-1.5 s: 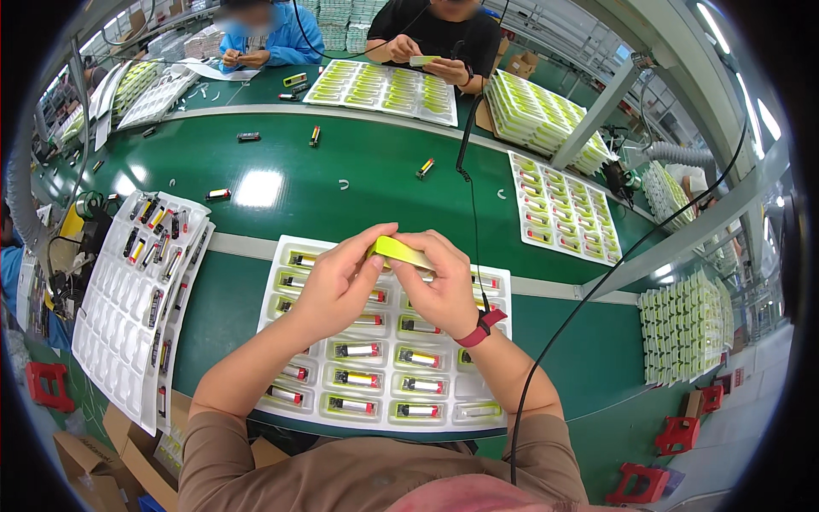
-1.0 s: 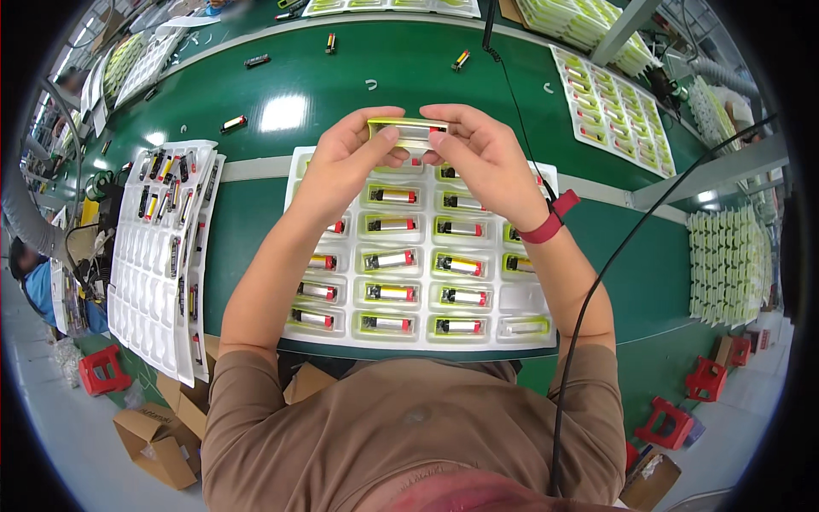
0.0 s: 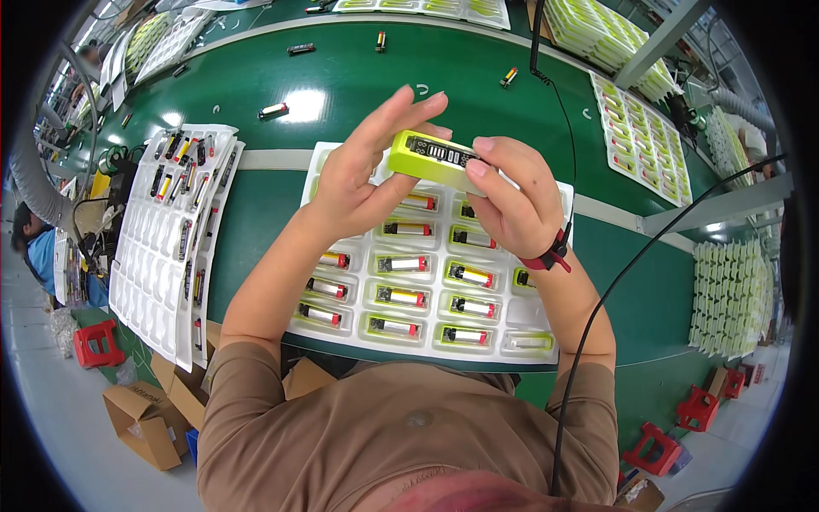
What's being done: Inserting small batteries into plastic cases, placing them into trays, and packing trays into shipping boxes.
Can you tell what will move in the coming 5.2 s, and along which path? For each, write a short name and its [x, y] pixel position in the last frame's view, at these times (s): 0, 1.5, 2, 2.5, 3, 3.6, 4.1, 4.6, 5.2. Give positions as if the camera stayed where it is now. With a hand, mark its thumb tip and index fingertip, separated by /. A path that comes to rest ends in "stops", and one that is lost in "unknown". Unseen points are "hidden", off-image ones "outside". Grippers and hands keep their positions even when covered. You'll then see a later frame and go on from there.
lime and clear plastic case: [438, 161] [441, 148] [432, 138] [440, 151] [449, 163] [547, 297] [535, 306] stops
lime and clear plastic case: [527, 342] [527, 342] [527, 342] [527, 342] [527, 342] [527, 342] [531, 339] [479, 258] [484, 211]
small battery with red cap: [508, 77] [508, 77] [508, 77] [508, 77] [508, 77] [508, 77] [508, 77] [583, 96] [537, 208]
left hand: [414, 168]/[405, 82] [425, 159]/[441, 117] [425, 154]/[438, 114] [428, 164]/[441, 120] [428, 167]/[440, 142] [521, 321]/[535, 302] [505, 351]/[507, 344] [489, 266]/[492, 242] [471, 193]/[488, 190]
right hand: [468, 176]/[465, 158] [436, 154]/[431, 134] [434, 149]/[429, 134] [442, 161]/[436, 132] [477, 186]/[473, 157] [562, 306]/[558, 292] [587, 163]/[588, 152] [575, 107]/[572, 100] [533, 215]/[530, 198]

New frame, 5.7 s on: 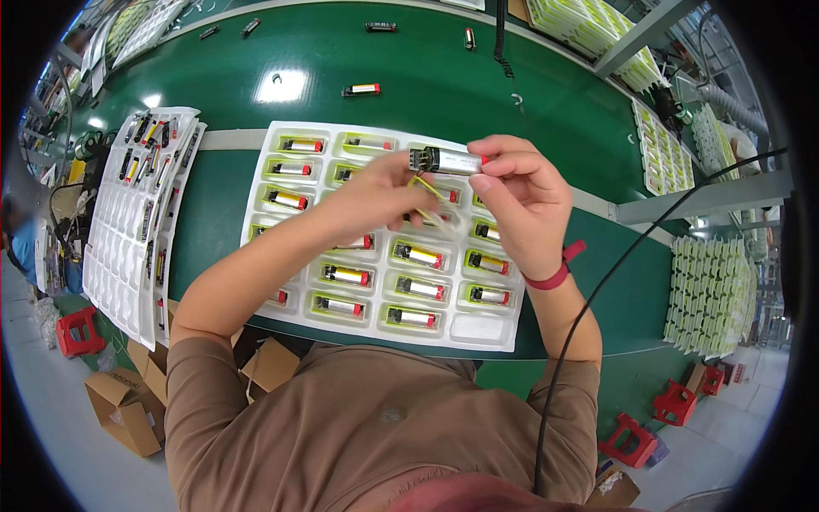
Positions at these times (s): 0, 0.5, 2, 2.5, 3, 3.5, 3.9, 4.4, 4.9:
lime and clear plastic case: [433, 201] [434, 177] [430, 172] [476, 269] [484, 333] [486, 322] stops
small battery with red cap: [448, 161] [445, 178] hidden hidden [483, 334] [489, 322] stops
small battery with red cap: [361, 90] [361, 90] [361, 90] [361, 90] [361, 90] [361, 90] [361, 90] [475, 104] [591, 238]
small battery with red cap: hidden hidden [228, 104] [228, 104] [228, 104] [228, 104] [228, 104] [244, 99] [477, 166]
left hand: [433, 200]/[438, 189] [408, 168]/[439, 162] [418, 178]/[433, 161] [450, 268]/[478, 246] [421, 365]/[460, 318] [246, 202]/[245, 190] [250, 190]/[249, 190] [234, 104]/[247, 85] [438, 164]/[464, 159]
right hand: [475, 184]/[481, 168] [471, 193]/[471, 177] [449, 183]/[453, 164] [490, 284]/[498, 254] [486, 354]/[491, 338] [525, 294]/[531, 279] [533, 198]/[540, 187] [496, 120]/[490, 95] [591, 249]/[601, 225]

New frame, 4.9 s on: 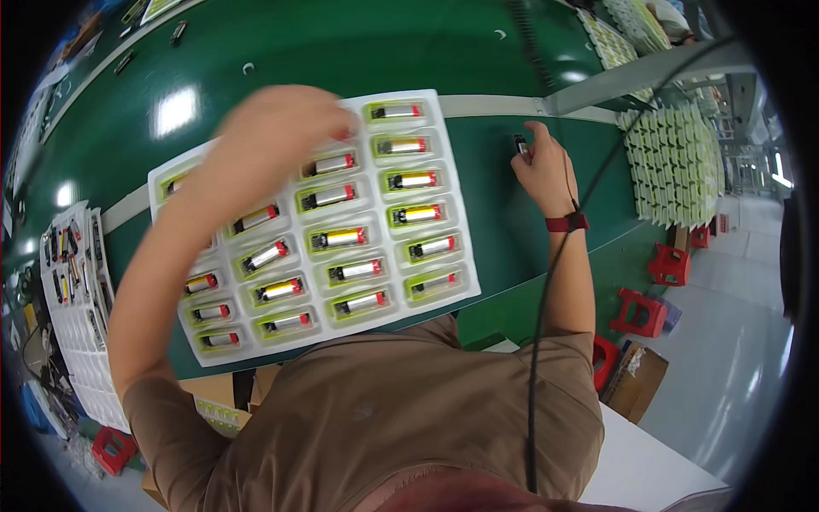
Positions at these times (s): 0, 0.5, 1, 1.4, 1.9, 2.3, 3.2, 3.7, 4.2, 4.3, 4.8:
white tray of filled cases: [297, 228] [297, 228] [297, 228] [297, 228] [297, 228] [291, 226] [300, 179] [336, 12] [352, 13] [353, 14] [369, 4]
small battery with red cap: [343, 132] [489, 186] [491, 178] stops
small battery with red cap: outside outside outside [547, 162] [568, 196] [559, 174] [559, 174] hidden hidden hidden hidden
small battery with red cap: [179, 32] [179, 32] [193, 28] [341, 11] [521, 211] stops
left hand: [311, 143]/[336, 124] [479, 184]/[490, 175] [199, 28]/[184, 25] [329, 20]/[346, 2] [522, 205]/[537, 204] [147, 238]/[143, 239] [157, 204]/[154, 173] [214, 12]/outside [237, 18]/[246, 9] [242, 14]/[252, 6] [250, 46]/[257, 30]
right hand: [525, 154]/[528, 126] [460, 52]/[457, 28] outside [549, 183]/[550, 170] [559, 186]/[568, 179] [455, 183]/[454, 158] [471, 118]/[462, 109] outside outside outside [490, 20]/[485, 26]

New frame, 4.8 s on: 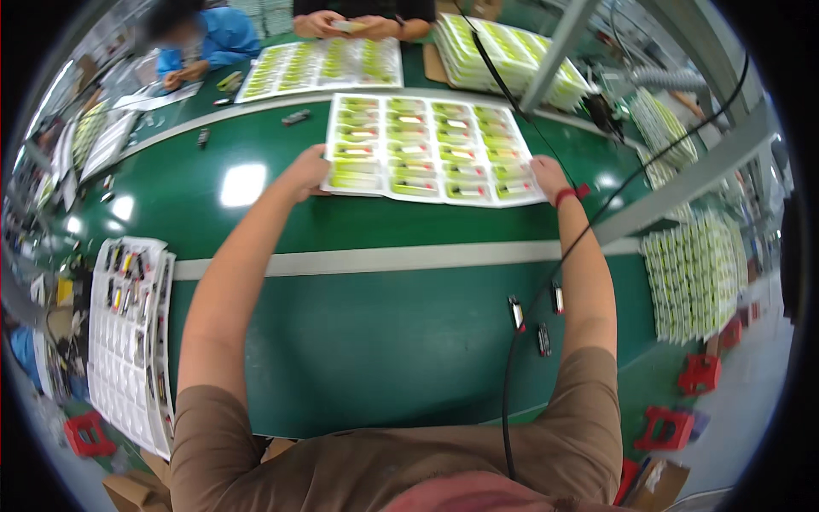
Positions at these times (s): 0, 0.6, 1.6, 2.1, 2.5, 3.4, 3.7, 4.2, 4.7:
white tray of filled cases: [431, 147] [389, 216] [389, 216] [389, 216] [389, 216] [389, 216] [389, 216] hidden hidden
empty cardboard box: [268, 476] [268, 476] outside outside outside outside outside outside outside
cardboard box of trays: [222, 483] [222, 483] [222, 483] [222, 483] [204, 485] [221, 467] [230, 457] [235, 460] [249, 448]
left hand: [332, 166]/[339, 151] [298, 427]/[281, 410] [305, 489]/[275, 492] outside [223, 496]/[202, 497] [245, 461]/[236, 463] [285, 485]/[282, 482] outside outside
right hand: [530, 161]/[526, 167] [336, 378]/[340, 367] [249, 486]/[235, 480] [251, 492]/[241, 489] [243, 489]/[234, 487] [232, 469]/[217, 452] [240, 457]/[249, 437] [254, 462]/[265, 441] [287, 457]/[284, 448]

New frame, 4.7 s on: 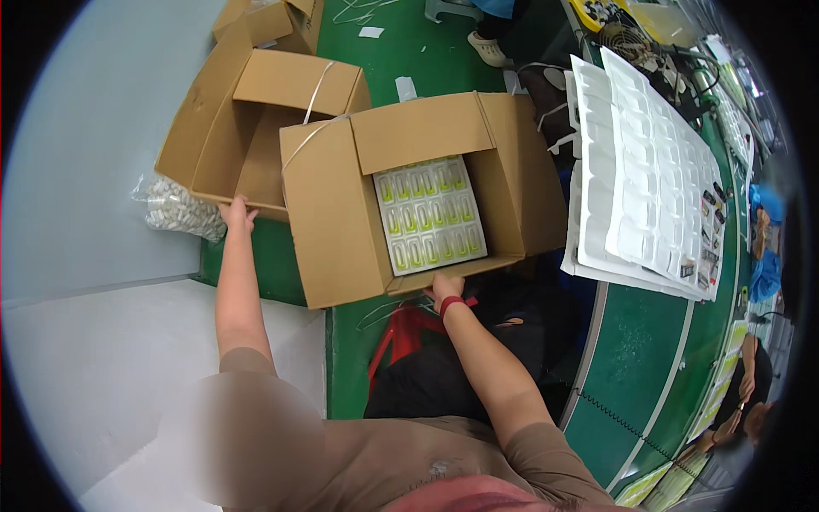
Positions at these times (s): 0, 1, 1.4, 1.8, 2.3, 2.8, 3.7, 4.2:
empty cardboard box: [262, 134] [315, 129] stops
cardboard box of trays: [422, 198] [390, 225] stops
stack of white trays of empty cases: [430, 214] [430, 214] [430, 214] [381, 255] [385, 256] [389, 257] [378, 264] [375, 260]
left hand: [245, 198]/[227, 192] [312, 263]/[284, 239] [332, 261]/[311, 239] [352, 273]/[345, 277] [345, 267]/[356, 267] [342, 257]/[359, 258] [339, 255]/[358, 260] [340, 261]/[355, 267]
right hand: [432, 271]/[439, 264] [414, 279]/[428, 273] [414, 235]/[418, 225] [417, 247]/[434, 233] [417, 240]/[433, 239] [419, 246]/[432, 243] [411, 246]/[426, 245] [397, 255]/[412, 239]

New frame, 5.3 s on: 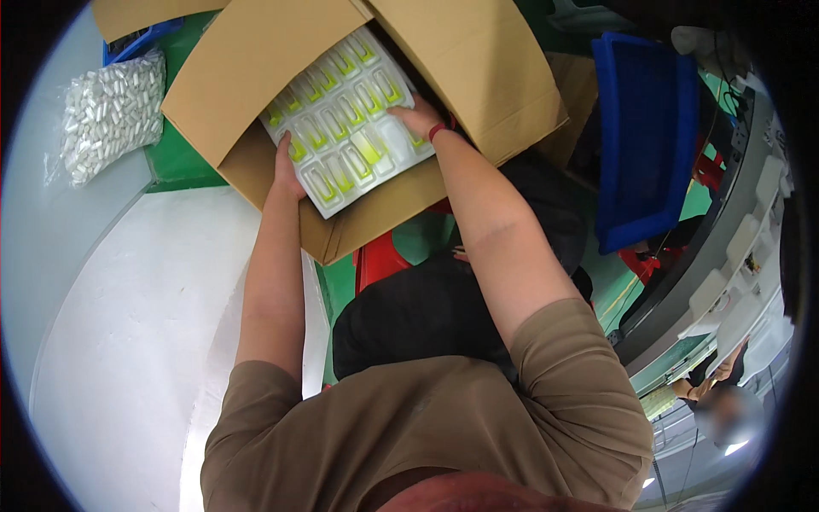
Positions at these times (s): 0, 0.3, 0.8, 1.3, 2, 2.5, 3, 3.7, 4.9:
stack of white trays of empty cases: [346, 122] [348, 119] [345, 118] [350, 117] [352, 178] [362, 268] [434, 481] [606, 421] [618, 410]
lime and clear plastic case: [369, 146] [369, 146] [369, 146] [369, 146] [369, 146] [369, 146] [369, 146] [369, 146] [591, 447]
right hand: [385, 111]/[396, 98] [392, 114]/[405, 99] [386, 104]/[399, 91] [397, 104]/[398, 89] [440, 205]/[432, 173] [447, 330]/[455, 278] [507, 511]/[536, 481] [609, 442]/[622, 422] [581, 449]/[590, 450]

